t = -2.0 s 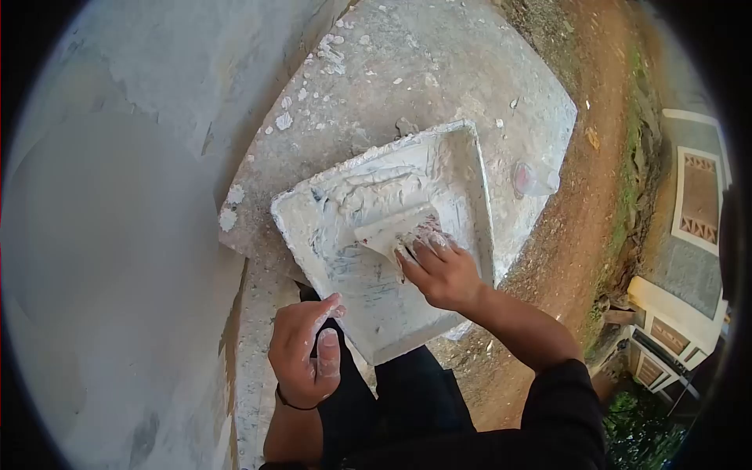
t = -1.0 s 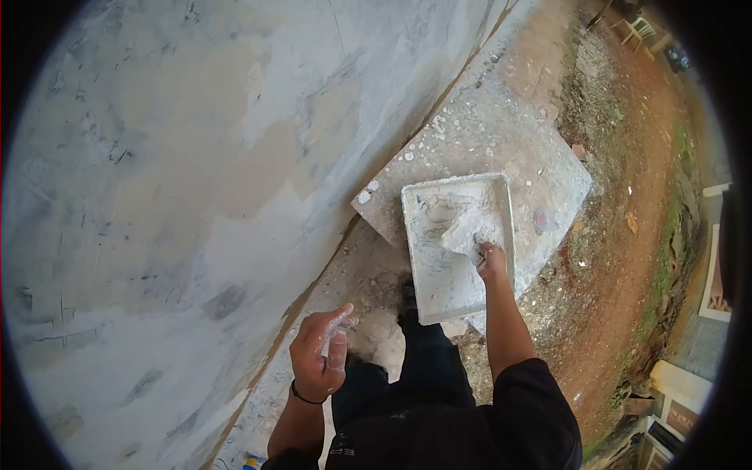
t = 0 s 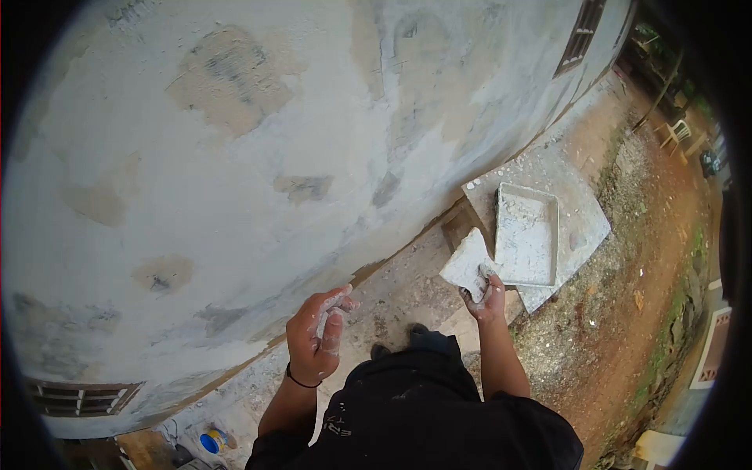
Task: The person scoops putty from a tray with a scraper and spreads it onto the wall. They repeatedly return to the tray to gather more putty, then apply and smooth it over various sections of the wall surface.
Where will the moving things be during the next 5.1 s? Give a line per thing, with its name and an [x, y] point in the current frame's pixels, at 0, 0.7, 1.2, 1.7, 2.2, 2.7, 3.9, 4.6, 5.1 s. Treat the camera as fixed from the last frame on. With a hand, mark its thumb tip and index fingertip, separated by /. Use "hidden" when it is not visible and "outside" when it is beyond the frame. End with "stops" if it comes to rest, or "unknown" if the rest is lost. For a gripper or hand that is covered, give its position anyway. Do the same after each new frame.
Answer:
putty-covered wide scraper: [469, 263] [297, 225] [152, 270] [250, 185] [158, 242] [201, 208] [284, 154] [196, 210] [312, 127]
left hand: [337, 313]/[344, 289] [220, 383]/[216, 351] [139, 422]/[141, 395] [138, 377]/[138, 342] [129, 403]/[131, 375] [136, 392]/[137, 359] [156, 359]/[164, 321] [133, 379]/[144, 335] [162, 342]/[187, 299]
right hand: [488, 269]/[478, 259] [318, 240]/[315, 223] [160, 299]/[149, 284] [277, 203]/[269, 184] [165, 274]/[154, 259] [230, 218]/[223, 204] [312, 161]/[309, 144] [199, 250]/[191, 232] [341, 134]/[341, 117]

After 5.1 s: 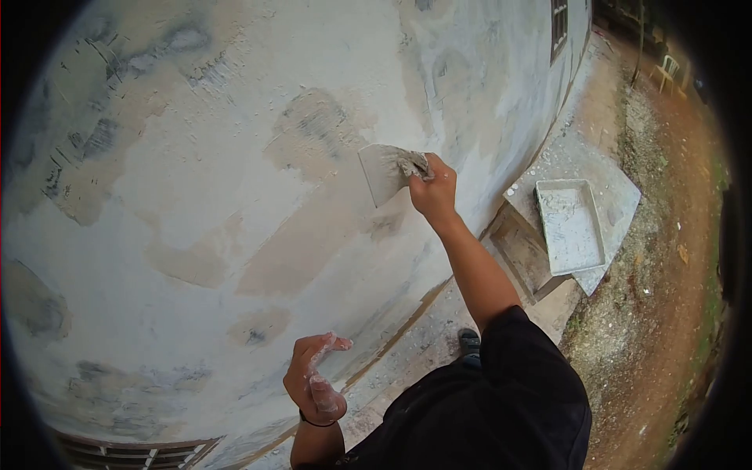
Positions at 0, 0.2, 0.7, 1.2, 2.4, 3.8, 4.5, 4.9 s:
putty-covered wide scraper: [388, 170] [415, 169] [321, 232] [363, 218] [309, 254] [582, 218] [569, 224] [569, 212]
left hand: [313, 378]/[326, 336] [327, 378]/[336, 327] [262, 433]/[277, 387] [323, 391]/[340, 336] [285, 434]/[305, 383] [574, 189]/[573, 195] [558, 182]/[562, 190] [555, 178]/[559, 188]
right hand: [414, 173]/[411, 158] [434, 188]/[428, 175] [320, 264]/[317, 250] [395, 222]/[383, 211] [344, 269]/[332, 254] [587, 231]/[583, 221] [572, 232]/[571, 230] [571, 221]/[569, 218]

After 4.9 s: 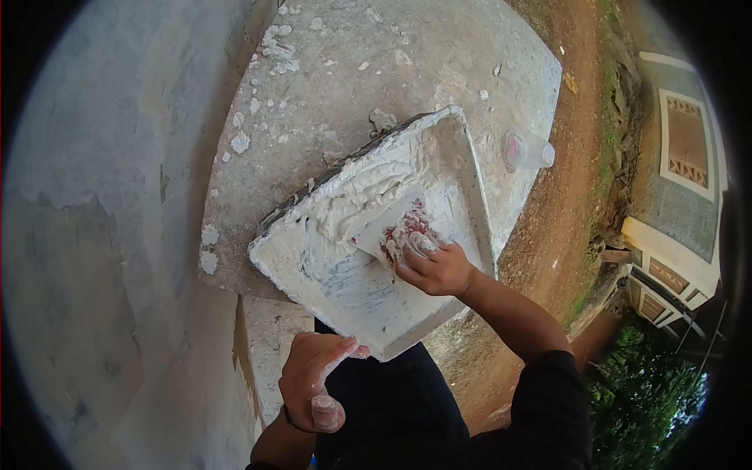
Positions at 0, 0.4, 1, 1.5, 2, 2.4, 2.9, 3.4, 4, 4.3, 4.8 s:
putty-covered wide scraper: [397, 230] [388, 203] [382, 207] [385, 244] [356, 212] [357, 211] [361, 221] [360, 220] [381, 238] [365, 226] [387, 245]
left hand: [319, 403]/[348, 339] [333, 396]/[360, 335] [347, 394]/[370, 338] [346, 400]/[367, 341] [328, 409]/[351, 341] [329, 412]/[351, 347] [343, 421]/[363, 359] [371, 427]/[386, 366] [356, 442]/[373, 378] [361, 437]/[375, 376] [373, 433]/[385, 376]
right hand: [408, 270]/[400, 265] [410, 243]/[393, 227] [408, 252]/[391, 240] [404, 278]/[388, 269] [383, 251]/[359, 235] [385, 249]/[357, 232] [392, 250]/[361, 230] [388, 250]/[369, 233] [415, 271]/[391, 257] [393, 266]/[368, 252] [415, 280]/[388, 266]

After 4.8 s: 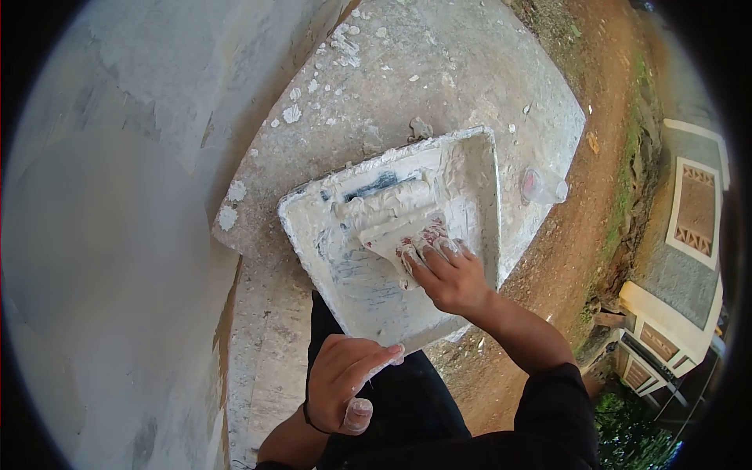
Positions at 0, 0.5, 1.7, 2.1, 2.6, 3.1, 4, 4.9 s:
putty-covered wide scraper: [407, 236] [378, 225] outside hidden hidden hidden hidden hidden
left hand: [369, 404]/[391, 347] outside/[388, 437] unknown
right hand: [426, 276]/[404, 255] [404, 240]/[389, 234] unknown

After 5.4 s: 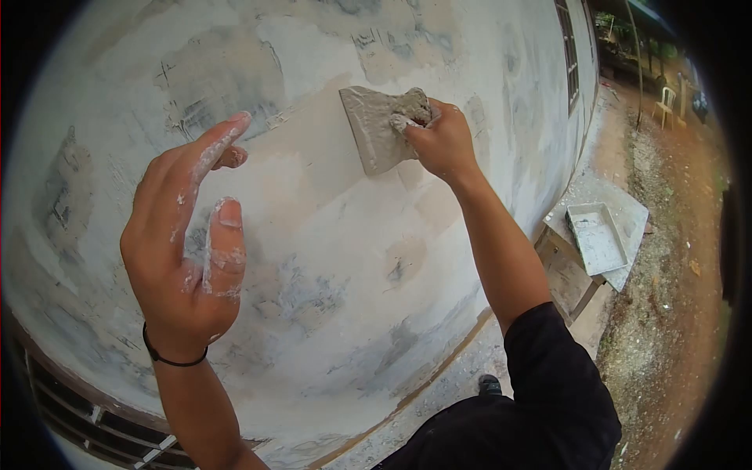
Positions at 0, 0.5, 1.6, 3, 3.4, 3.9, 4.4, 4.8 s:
putty-covered wide scraper: [381, 126] [283, 163] [421, 97] [459, 94] [318, 145] [339, 83] [384, 225] [353, 142]
left hand: [226, 205]/[239, 130] [175, 268]/[172, 197] [308, 150]/[317, 100] [372, 117]/[369, 72] [244, 197]/[241, 132] [212, 208]/[200, 134] [287, 156]/[286, 103] [276, 170]/[271, 112]
right hand: [407, 126]/[404, 118] [280, 208]/[282, 201] [433, 118]/[434, 114] [477, 100]/[472, 94] [314, 192]/[312, 180] [372, 102]/[357, 86] [402, 257]/[393, 246] [385, 181]/[369, 159]

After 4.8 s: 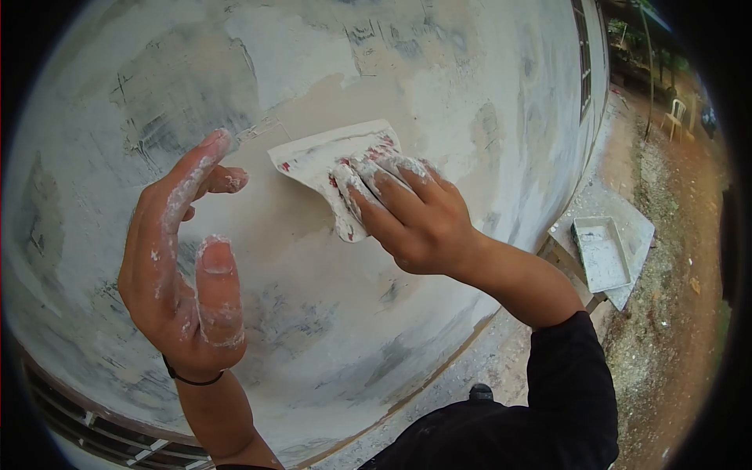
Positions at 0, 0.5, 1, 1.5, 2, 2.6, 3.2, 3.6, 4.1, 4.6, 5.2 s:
putty-covered wide scraper: [337, 168] [362, 284] [324, 169] [394, 257] [309, 303] [404, 242] [313, 317] [408, 163] [304, 323] [418, 131] [323, 357]
left hand: [216, 242]/[207, 155] [227, 323]/[214, 237] [180, 357]/[155, 279] [245, 335]/[235, 251] [237, 351]/[220, 270] [282, 292]/[279, 208] [231, 349]/[216, 270] [240, 332]/[228, 247] [276, 319]/[266, 222] [286, 309]/[280, 230] [381, 315]/[363, 238]
right hand: [376, 217]/[356, 191] [385, 321]/[373, 310] [358, 216]/[334, 199] [416, 291]/[408, 272] [317, 340]/[309, 322] [427, 258]/[418, 243] [325, 354]/[315, 339] [423, 199]/[422, 176] [319, 357]/[313, 340] [427, 162]/[430, 152] [346, 376]/[339, 361]

